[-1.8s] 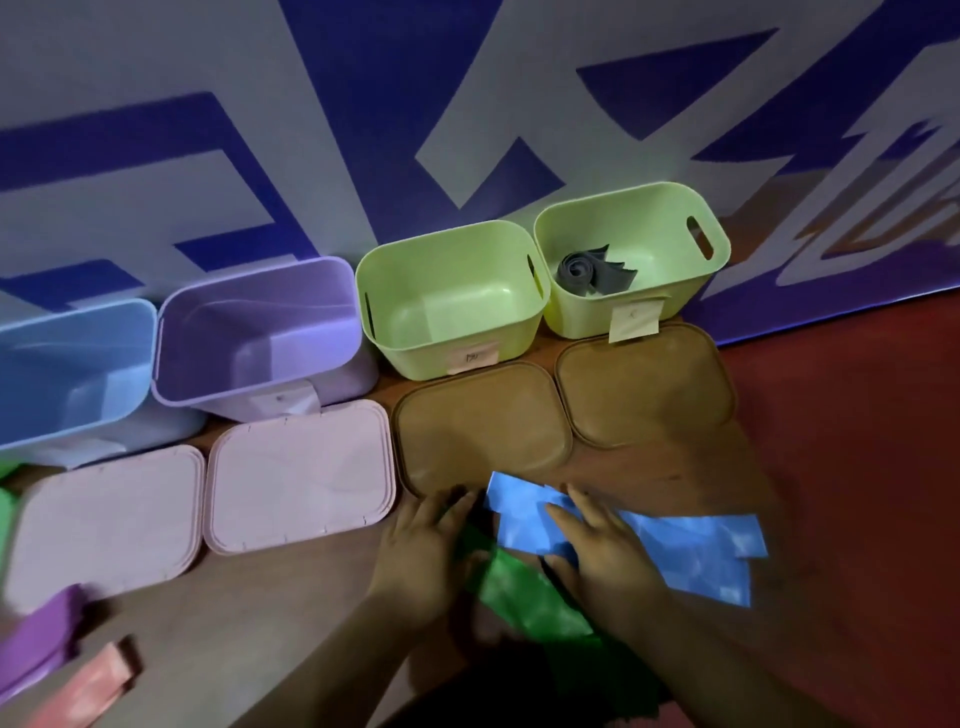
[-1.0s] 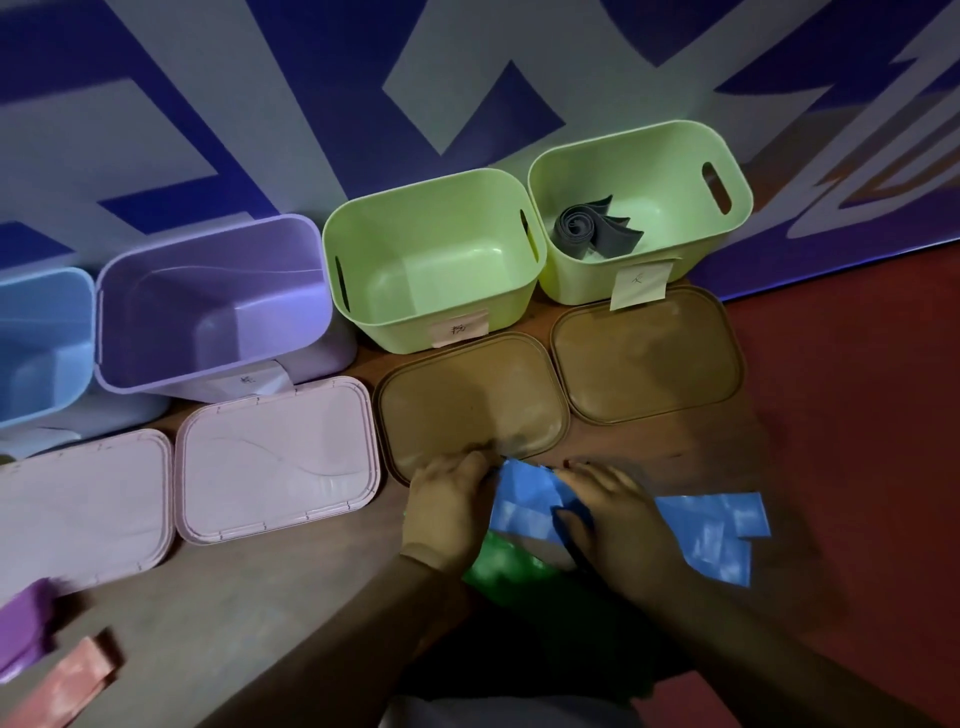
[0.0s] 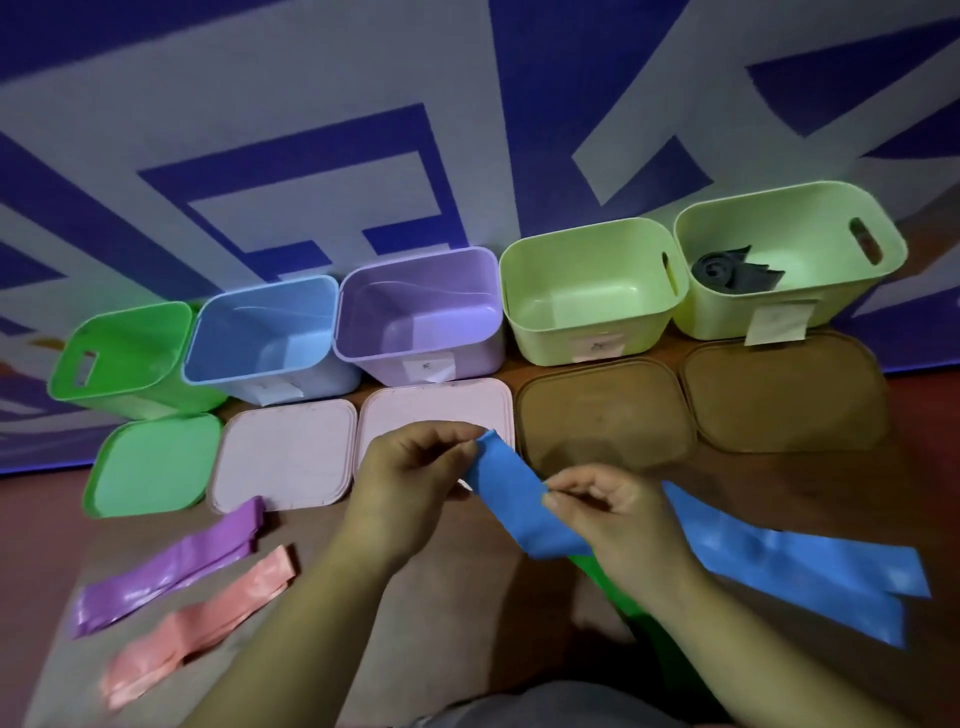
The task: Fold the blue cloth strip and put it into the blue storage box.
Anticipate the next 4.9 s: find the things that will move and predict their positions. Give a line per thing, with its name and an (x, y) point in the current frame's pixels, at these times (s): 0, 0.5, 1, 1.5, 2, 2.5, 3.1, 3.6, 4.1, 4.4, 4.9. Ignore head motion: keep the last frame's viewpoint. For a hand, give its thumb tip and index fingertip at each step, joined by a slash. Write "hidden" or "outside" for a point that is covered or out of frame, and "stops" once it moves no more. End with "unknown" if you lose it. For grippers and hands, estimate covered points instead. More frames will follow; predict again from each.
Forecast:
blue cloth strip: (522, 503) (498, 544) (516, 556) (511, 555) (454, 562) (242, 536) (162, 558) (169, 550) (302, 550) (390, 546) (510, 511)
blue cloth strip: (780, 563) (780, 563) (798, 560) (682, 528) (577, 545) (245, 581) (112, 589) (122, 566) (270, 558) (373, 550) (506, 509)
blue cloth strip: (840, 558) (840, 558) (840, 558) (840, 558) (840, 558) (840, 558) (840, 558) (840, 558) (840, 558) (840, 558) (805, 570)
left hand: (469, 445)/(485, 435) (477, 485)/(489, 488) (536, 501)/(541, 496) (529, 496)/(535, 489) (442, 491)/(442, 479) (254, 504)/(240, 488) (125, 529)/(128, 505) (146, 535)/(149, 514) (285, 511)/(272, 498) (382, 509)/(386, 508) (491, 510)/(495, 507)
right hand: (545, 501)/(545, 496) (555, 528)/(553, 520) (670, 511)/(663, 479) (673, 510)/(659, 503) (569, 522)/(560, 518) (277, 551)/(261, 543) (187, 527)/(149, 531) (184, 528)/(156, 529) (319, 509)/(301, 507) (455, 508)/(451, 502) (638, 515)/(626, 492)

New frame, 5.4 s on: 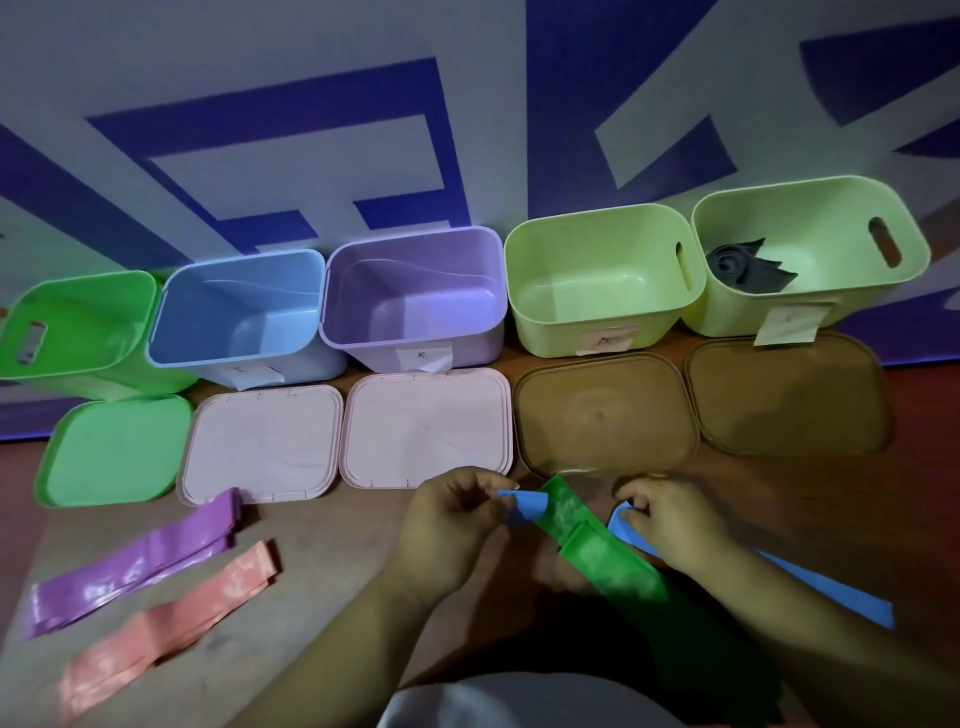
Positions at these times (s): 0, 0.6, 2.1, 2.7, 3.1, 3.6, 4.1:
blue cloth strip: (525, 506) (408, 553) outside outside outside (18, 617) outside
blue cloth strip: (525, 506) (408, 553) outside outside outside (18, 617) outside
blue cloth strip: (780, 567) (621, 514) (277, 499) (291, 489) (289, 467) (326, 450) (261, 473)
left hand: (504, 504)/(511, 495) (408, 505)/(406, 502) outside outside outside outside outside
right hand: (630, 518)/(620, 503) (571, 513)/(558, 514) outside outside outside (26, 463)/outside outside

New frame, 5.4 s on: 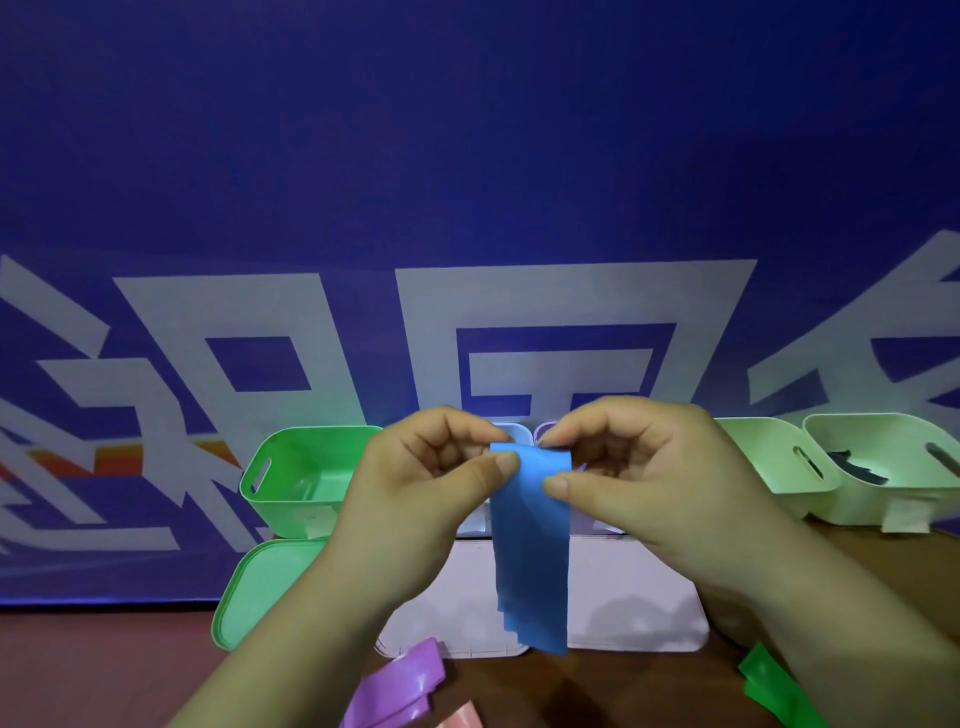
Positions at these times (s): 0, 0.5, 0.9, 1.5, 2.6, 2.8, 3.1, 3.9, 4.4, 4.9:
blue cloth strip: (531, 540) (541, 568) (538, 554) (531, 552) (531, 543) (548, 561) (549, 573) (540, 567) (566, 562) (545, 557)
blue cloth strip: (531, 540) (541, 568) (538, 554) (531, 552) (531, 543) (548, 561) (549, 573) (540, 567) (566, 562) (545, 557)
blue cloth strip: (531, 540) (541, 568) (538, 554) (531, 552) (531, 543) (548, 561) (549, 573) (540, 567) (566, 562) (545, 557)
left hand: (509, 459)/(508, 451) (528, 496)/(510, 457) (529, 498)/(511, 471) (522, 482)/(509, 458) (517, 490)/(511, 463) (520, 493)/(516, 467) (523, 505)/(522, 460) (522, 501)/(518, 465) stops
right hand: (553, 485)/(545, 452) (553, 476)/(558, 463) (549, 487)/(559, 479) (557, 488)/(553, 464) (562, 506)/(559, 469) (568, 502)/(561, 473) (573, 493)/(565, 469) (568, 510)/(566, 472) (570, 506)/(563, 474) (570, 501)/(562, 469)

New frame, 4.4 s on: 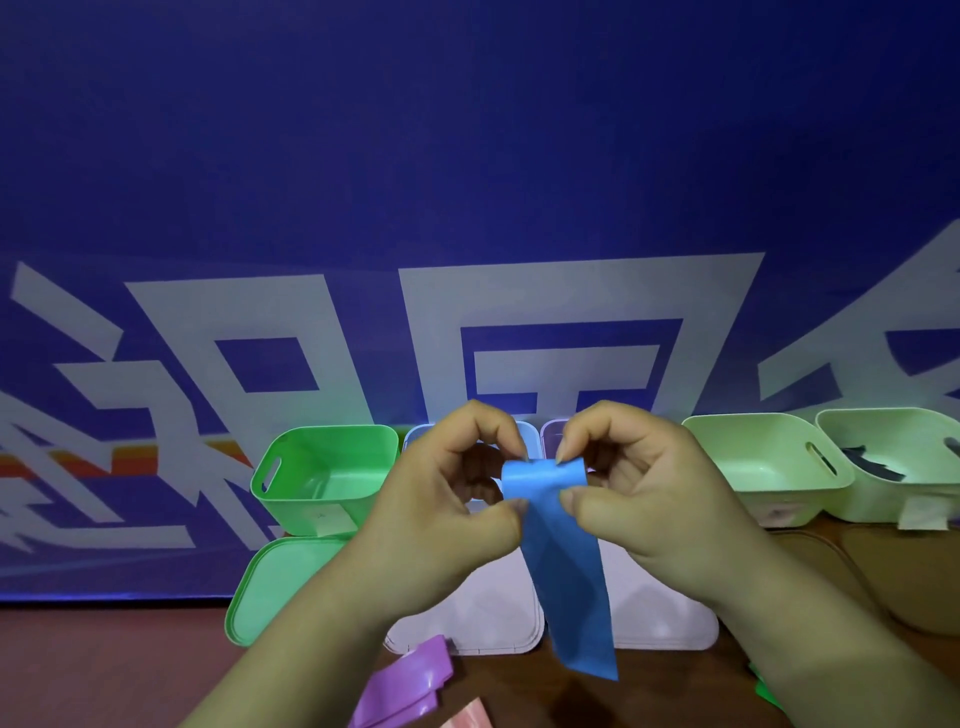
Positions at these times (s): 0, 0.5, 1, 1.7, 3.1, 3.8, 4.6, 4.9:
blue cloth strip: (564, 558) (543, 554) (538, 572) (538, 564) (541, 562) (554, 552) stops
blue cloth strip: (564, 558) (543, 554) (538, 572) (538, 564) (541, 562) (554, 552) stops
blue cloth strip: (564, 558) (543, 554) (538, 572) (538, 564) (541, 562) (554, 552) stops
left hand: (525, 512)/(523, 466) (521, 506)/(522, 467) (526, 507)/(520, 467) (521, 506)/(515, 465) (524, 501)/(519, 462) (537, 501)/(530, 451) (527, 492)/(528, 461) (523, 488)/(530, 458)
right hand: (569, 503)/(560, 471) (568, 498)/(560, 466) (568, 513)/(565, 473) (563, 502)/(556, 470) (565, 507)/(560, 461) (573, 498)/(575, 456) stops

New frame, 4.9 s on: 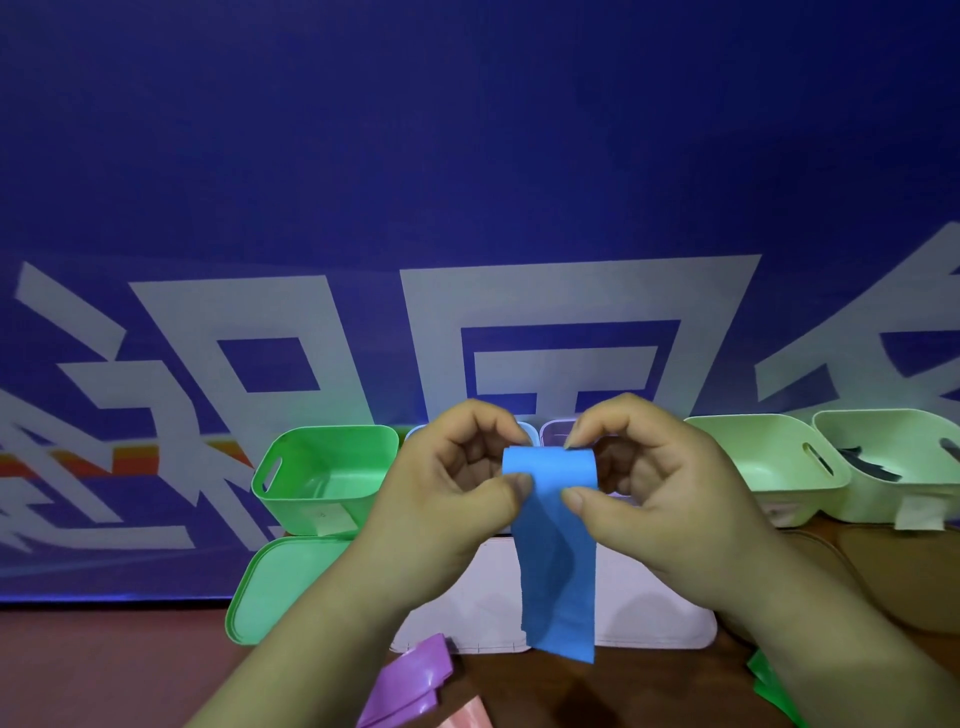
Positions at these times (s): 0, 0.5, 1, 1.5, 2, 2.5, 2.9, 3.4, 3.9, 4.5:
left hand: (523, 482)/(530, 452) (545, 493)/(538, 443) (542, 486)/(534, 443) (526, 481)/(531, 450) (543, 498)/(537, 441) (542, 490)/(532, 449) (542, 496)/(537, 445) (535, 495)/(531, 448) (528, 482)/(528, 453) (543, 493)/(535, 443)
right hand: (572, 501)/(571, 454) (574, 479)/(577, 446) (572, 478)/(572, 442) (570, 497)/(569, 448) (571, 484)/(568, 443) (568, 501)/(567, 446) (570, 495)/(571, 455) (570, 479)/(565, 449) (574, 500)/(569, 453) (582, 474)/(574, 444)

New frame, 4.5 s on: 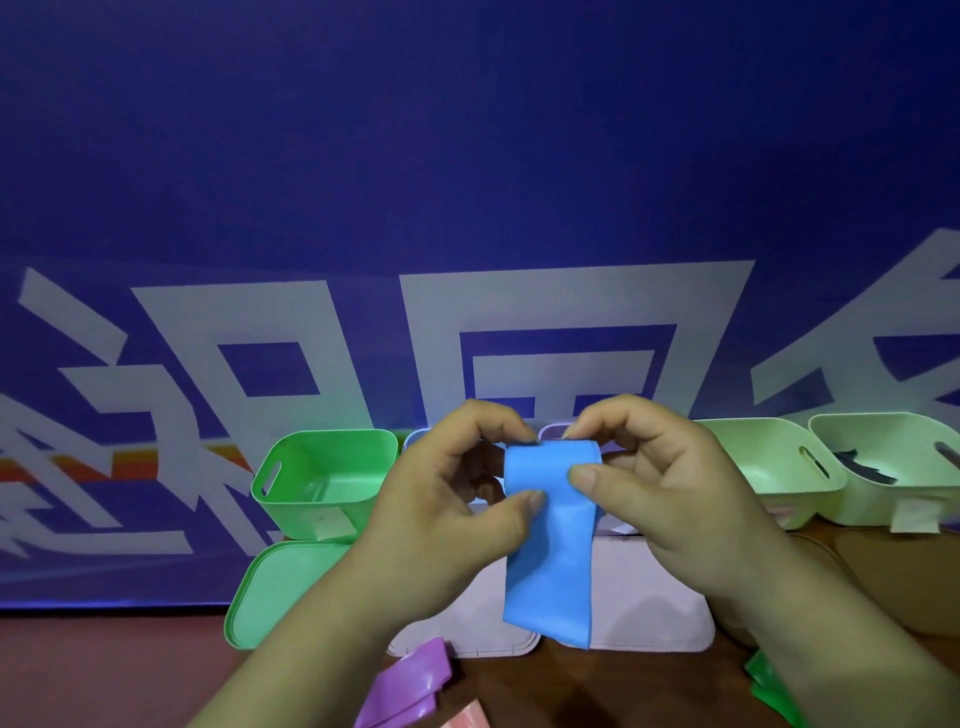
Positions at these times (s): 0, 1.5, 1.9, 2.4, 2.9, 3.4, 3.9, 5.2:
blue cloth strip: (552, 534) (546, 511) (543, 500) (553, 492) (545, 485) (558, 477) (546, 468) (528, 461)
blue cloth strip: (552, 534) (546, 511) (543, 500) (553, 492) (545, 485) (558, 477) (546, 468) (528, 461)
blue cloth strip: (552, 534) (546, 511) (543, 500) (553, 492) (545, 485) (558, 477) (546, 468) (528, 461)
left hand: (539, 492)/(532, 443) (547, 485)/(538, 439) (535, 465)/(533, 434) (546, 498)/(542, 430) (534, 477)/(537, 431) (546, 494)/(551, 441) (542, 467)/(537, 424) (518, 466)/(518, 435)
right hand: (577, 474)/(569, 445) (571, 500)/(562, 442) (569, 494)/(563, 436) (566, 473)/(569, 435) (566, 486)/(564, 434) (579, 445)/(575, 427) (570, 474)/(564, 437) (543, 463)/(545, 442)

